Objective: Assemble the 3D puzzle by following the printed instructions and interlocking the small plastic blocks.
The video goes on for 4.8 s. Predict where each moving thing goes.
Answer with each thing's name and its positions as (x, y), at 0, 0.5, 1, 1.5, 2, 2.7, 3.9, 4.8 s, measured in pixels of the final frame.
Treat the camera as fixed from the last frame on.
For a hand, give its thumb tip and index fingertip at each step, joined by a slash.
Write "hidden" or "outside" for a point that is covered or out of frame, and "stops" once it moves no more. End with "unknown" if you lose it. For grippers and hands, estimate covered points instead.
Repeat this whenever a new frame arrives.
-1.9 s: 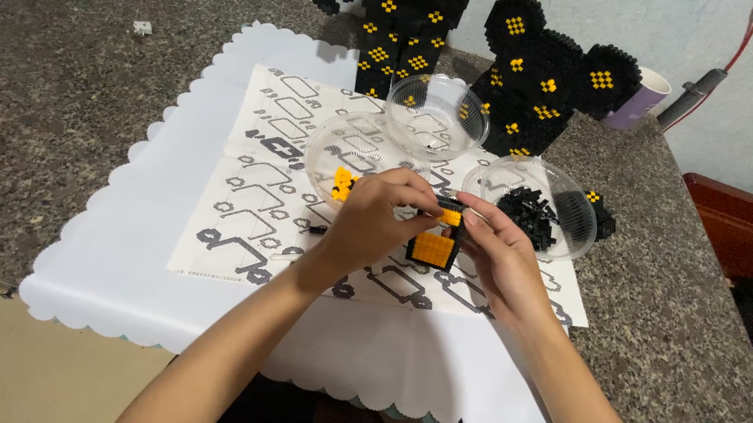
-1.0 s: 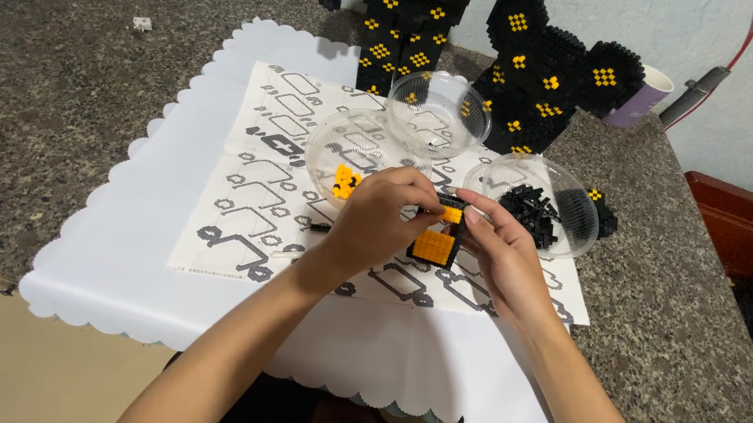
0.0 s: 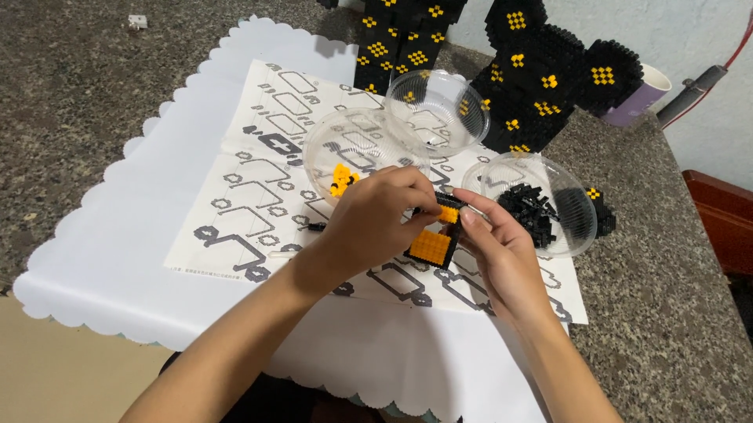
left hand: (432, 213)/(437, 209) (440, 208)/(442, 202) (437, 213)/(444, 182) (438, 215)/(447, 184) stops

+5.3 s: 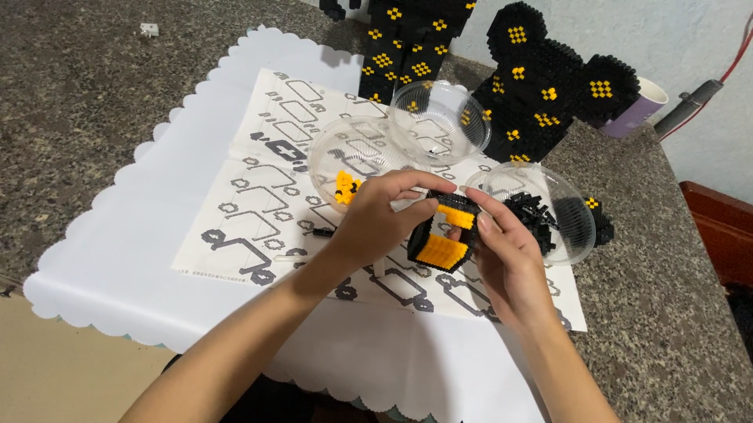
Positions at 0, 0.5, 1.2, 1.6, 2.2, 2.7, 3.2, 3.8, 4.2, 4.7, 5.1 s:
tiny yellow block: hidden hidden hidden (369, 153) (388, 165) (387, 168) (449, 202) (455, 213) stops
left hand: (435, 200)/(454, 187) (429, 188)/(445, 184) (340, 180)/(353, 176) (361, 158)/(369, 153) (386, 167)/(390, 167) (382, 173)/(386, 171) (453, 208)/(457, 201) (451, 213)/(458, 207) (450, 215)/(455, 210) (451, 224)/(455, 213) (448, 221)/(454, 211)
right hand: (476, 216)/(464, 183) (478, 214)/(465, 189) (486, 220)/(473, 200) stops

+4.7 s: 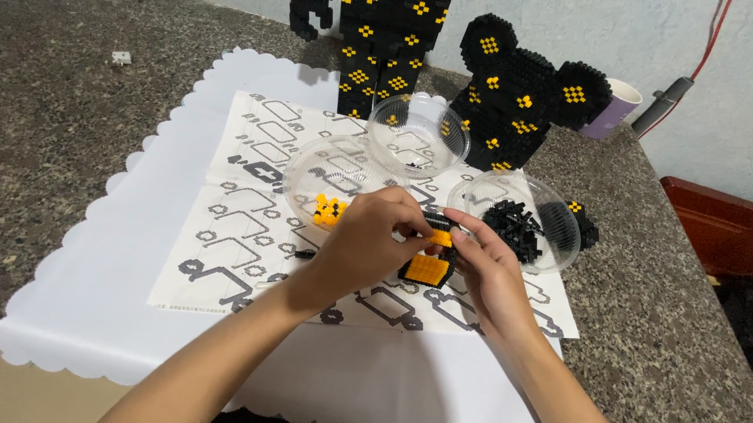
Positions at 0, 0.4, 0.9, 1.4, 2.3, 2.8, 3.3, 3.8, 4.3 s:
left hand: (426, 240)/(430, 229) (423, 238)/(428, 227) (418, 237)/(423, 231) (417, 239)/(423, 231) (415, 240)/(420, 233) (415, 243)/(421, 232) (418, 238)/(416, 241) (420, 239)/(409, 249) (426, 229)/(433, 191)
right hand: (456, 236)/(443, 211) (457, 237)/(445, 210) (452, 236)/(442, 208) (450, 234)/(441, 209) (448, 237)/(442, 210) (448, 238)/(441, 213) (448, 240)/(440, 215) (448, 237)/(442, 214) (468, 228)/(459, 201)

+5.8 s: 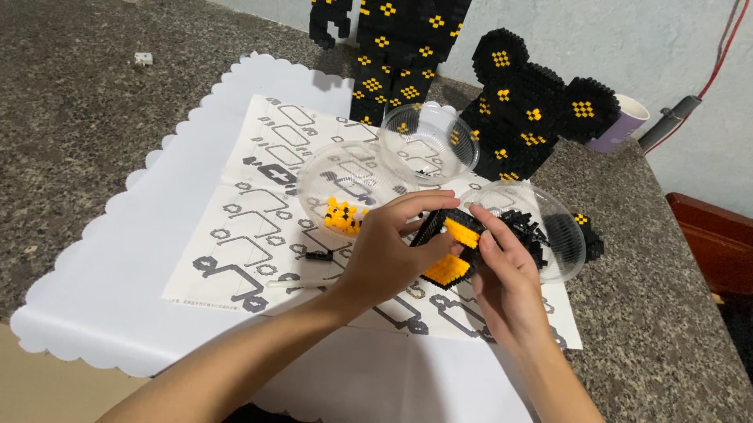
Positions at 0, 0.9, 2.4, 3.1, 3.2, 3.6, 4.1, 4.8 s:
tiny yellow block: hidden hidden (409, 193) (446, 224) (449, 226) (445, 228) (438, 231) (439, 232)
left hand: (452, 234)/(459, 200) (446, 219)/(450, 198) (410, 199)/(419, 187) (449, 223)/(455, 218) (449, 226)/(450, 222) (446, 229)/(446, 225) (433, 232)/(437, 227) (433, 230)/(438, 230)
right hand: (484, 239)/(473, 207) (500, 227)/(482, 202) (483, 232)/(469, 206) (487, 228)/(474, 209) (486, 228)/(473, 208) (480, 231)/(473, 208) (470, 234)/(467, 211) (471, 236)/(469, 214)

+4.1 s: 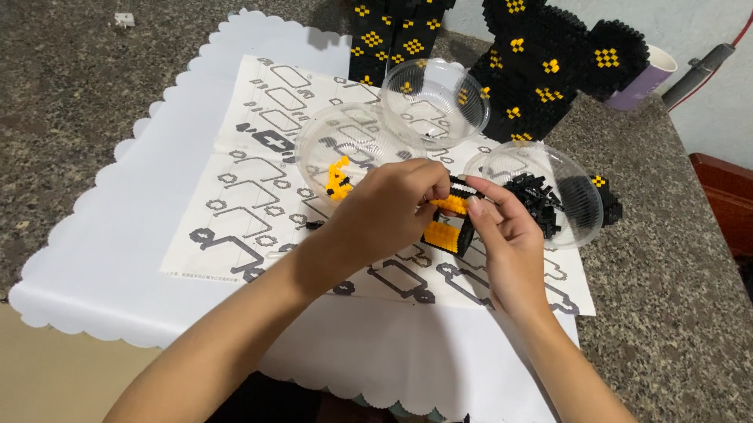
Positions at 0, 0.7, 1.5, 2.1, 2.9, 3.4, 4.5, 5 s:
black and yellow block assembly: (448, 217) (448, 218) (448, 217) (447, 216) (469, 195) (445, 195) (429, 212) (463, 176)
clear plastic bowl of yellow blocks: (355, 153) (355, 153) (355, 153) (355, 153) (355, 153) (355, 153) (319, 145) (320, 144)
tiny yellow block: (438, 202) (439, 203) (439, 202) (435, 200) (463, 180) (416, 140) (428, 141) (469, 185)
left hand: (433, 204)/(437, 198) (433, 201)/(438, 201) (432, 201)/(440, 195) (430, 198)/(435, 190) (459, 177)/(460, 176) (413, 147)/(422, 144) (429, 146)/(423, 140) (462, 194)/(464, 192)
right hand: (472, 204)/(470, 180) (474, 206)/(472, 183) (468, 202)/(466, 177) (473, 204)/(469, 178) (493, 198)/(502, 158) (465, 214)/(481, 169) (446, 227)/(458, 200) (489, 210)/(499, 182)

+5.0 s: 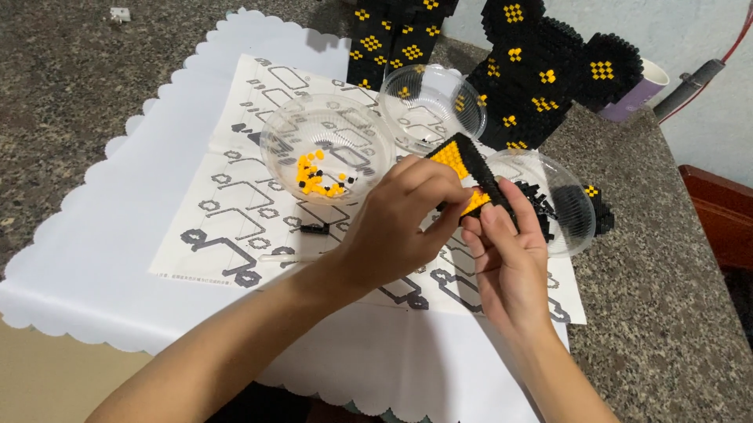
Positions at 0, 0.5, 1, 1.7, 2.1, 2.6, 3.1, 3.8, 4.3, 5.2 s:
black and yellow block assembly: (465, 182) (466, 177) (460, 176) (460, 176) (461, 175) (462, 177) (460, 175) (462, 176) (461, 176) (462, 199)
tiny yellow block: (474, 192) (481, 200) (484, 202) (482, 202) (484, 200) (487, 203) (488, 204) (489, 206) (490, 208) hidden
left hand: (466, 200)/(470, 199) (476, 211)/(469, 213) (479, 224)/(476, 216) (475, 226)/(475, 219) (478, 227)/(481, 214) (470, 221)/(484, 206) (470, 223)/(484, 208) (469, 226)/(484, 209) (472, 225)/(489, 211) (476, 209)/(479, 200)
right hand: (490, 216)/(500, 188) (493, 217)/(509, 191) (491, 225)/(505, 197) (494, 226)/(505, 201) (492, 228)/(505, 203) (493, 224)/(508, 199) (495, 224)/(506, 199) (495, 223)/(510, 197) (495, 225)/(511, 200) (498, 214)/(502, 192)

